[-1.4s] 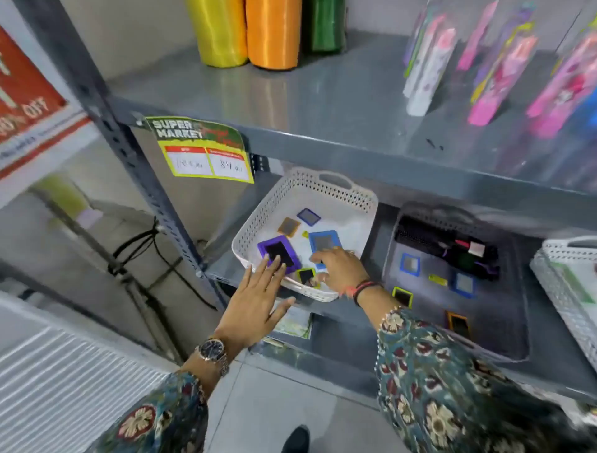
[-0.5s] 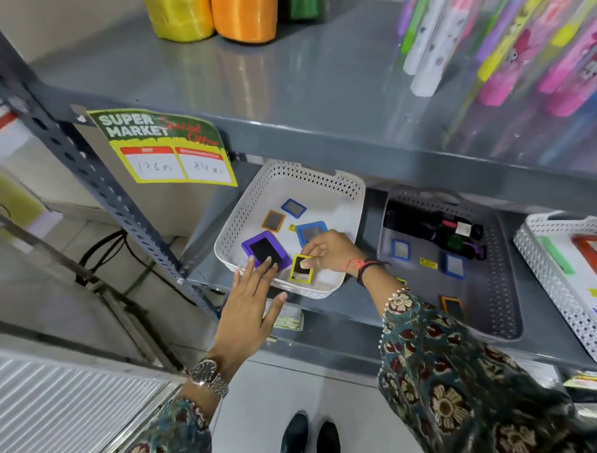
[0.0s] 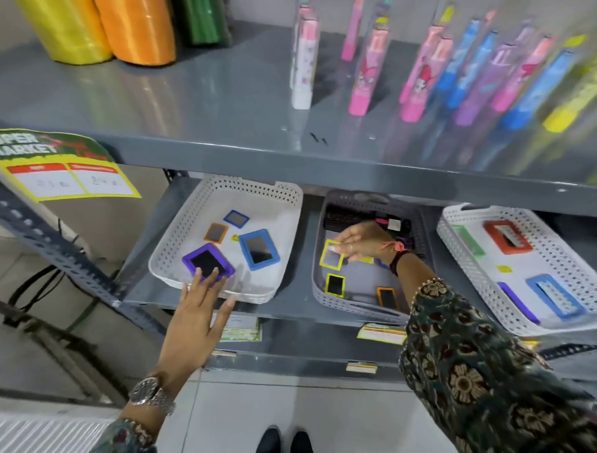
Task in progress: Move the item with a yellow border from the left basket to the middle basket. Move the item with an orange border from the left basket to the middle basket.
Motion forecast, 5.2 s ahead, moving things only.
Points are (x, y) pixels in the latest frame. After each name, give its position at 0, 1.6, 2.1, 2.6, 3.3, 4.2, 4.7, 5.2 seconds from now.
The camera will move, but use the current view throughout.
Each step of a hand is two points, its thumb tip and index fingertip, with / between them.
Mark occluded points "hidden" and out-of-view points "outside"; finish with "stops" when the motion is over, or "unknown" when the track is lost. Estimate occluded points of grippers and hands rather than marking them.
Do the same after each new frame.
small yellow-framed mirror: (332, 254) (334, 284) stops
small orange-framed mirror: (216, 233) (216, 233) (213, 232) (219, 233) (372, 242) (386, 296) (381, 295) hidden
left hand: (231, 300)/(227, 274) (220, 302)/(209, 270) (221, 305)/(208, 274) (224, 304)/(209, 270) (260, 303)/(257, 287) (259, 306)/(254, 284) stops
right hand: (334, 249)/(336, 243) (280, 225)/(279, 215) (213, 234)/(217, 224) (222, 230)/(221, 222) (382, 244)/(384, 237) (393, 291)/(394, 286) (377, 294)/(383, 283) (383, 289)/(387, 285)

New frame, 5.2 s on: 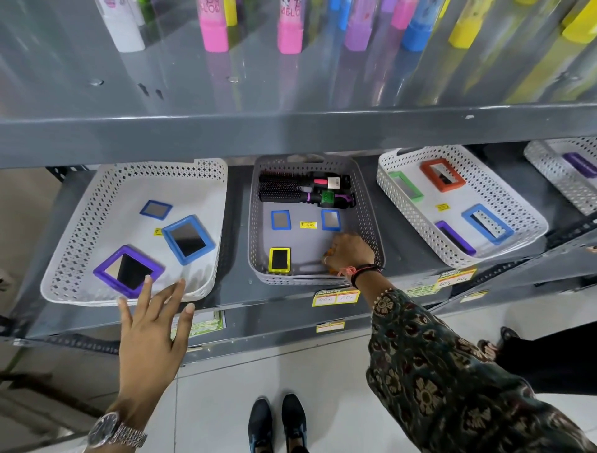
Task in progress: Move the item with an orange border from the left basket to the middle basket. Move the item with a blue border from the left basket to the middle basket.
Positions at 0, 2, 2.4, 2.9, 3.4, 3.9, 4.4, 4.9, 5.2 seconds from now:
small blue-framed mirror: (156, 209) (148, 206) (211, 187) (291, 217) (282, 219) stops
left hand: (190, 306)/(182, 281) (135, 313)/(109, 280) (171, 300)/(145, 270) (191, 304)/(166, 276) stops
right hand: (329, 254)/(334, 249) (143, 212)/(147, 211) (211, 197)/(215, 179) (287, 217)/(294, 209) (279, 220)/(287, 213) (273, 222)/(284, 204) (281, 234)/(282, 207) stops

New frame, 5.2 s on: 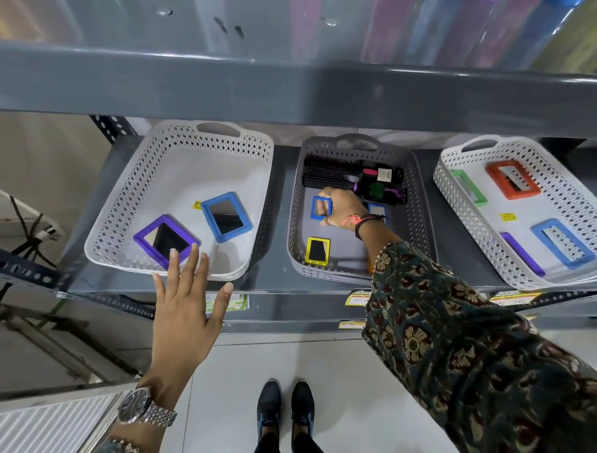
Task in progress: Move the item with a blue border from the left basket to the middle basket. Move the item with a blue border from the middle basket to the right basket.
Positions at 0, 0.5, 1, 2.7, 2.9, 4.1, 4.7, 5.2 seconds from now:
large blue-framed mirror: (226, 217) (226, 217) (226, 217) (236, 195) (300, 188) (552, 230) (548, 236) (562, 237)
left hand: (228, 285)/(205, 253) (229, 286)/(204, 253) (230, 285)/(205, 253) (218, 289)/(219, 260) (284, 287)/(289, 259) (442, 289)/(425, 274) (447, 283)/(424, 270) (450, 284)/(427, 271)
right hand: (324, 224)/(323, 196) (311, 250)/(318, 224) (319, 259)/(318, 248) (238, 196)/(248, 195) (302, 190)/(314, 196) outside (548, 240)/(565, 240) unknown

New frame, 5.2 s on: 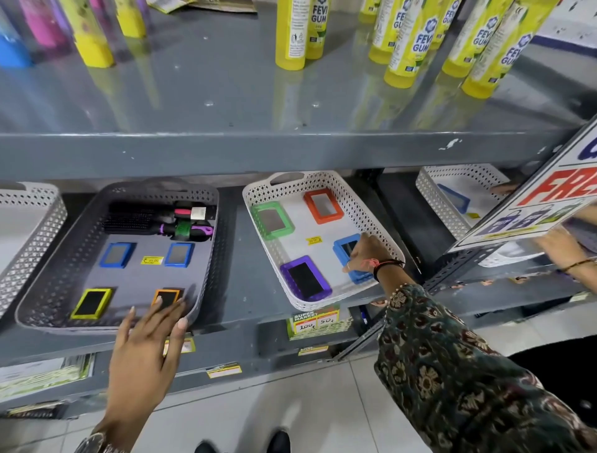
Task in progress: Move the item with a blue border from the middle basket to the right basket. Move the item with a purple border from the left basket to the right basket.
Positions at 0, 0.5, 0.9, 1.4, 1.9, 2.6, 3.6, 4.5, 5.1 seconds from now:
large purple-framed mirror: outside outside outside outside outside (139, 222) (309, 273) (306, 277) (299, 279)
left hand: (184, 322)/(187, 309) (118, 335)/(125, 310) outside outside outside (85, 319)/(94, 279) (213, 317)/(197, 287) (271, 304)/(264, 269) (292, 306)/(288, 272)

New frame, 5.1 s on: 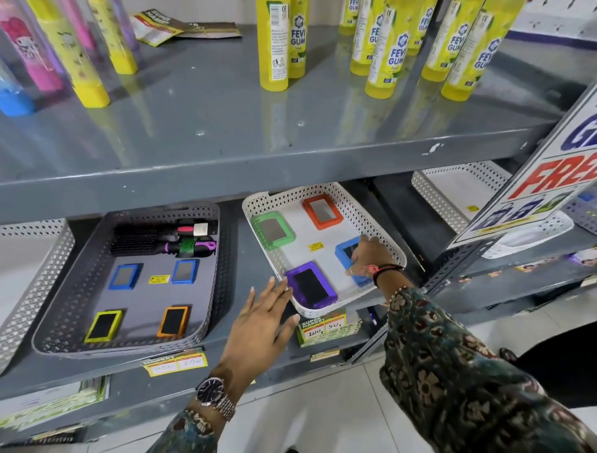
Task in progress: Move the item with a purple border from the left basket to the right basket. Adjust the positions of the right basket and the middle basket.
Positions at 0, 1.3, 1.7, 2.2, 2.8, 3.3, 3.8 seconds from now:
large blue-framed mirror: (355, 259) (357, 271) stops
left hand: (298, 314)/(292, 281) (298, 312)/(305, 313) (292, 312)/(298, 313) (122, 314)/(123, 292) (63, 322)/(62, 304) (66, 340)/(77, 313) (54, 339)/(48, 311)
right hand: (345, 276)/(360, 249) (407, 260)/(392, 259) (404, 266)/(392, 261) (269, 263)/(265, 245) (206, 306)/(210, 279) (224, 297)/(220, 269) (212, 293)/(219, 266)

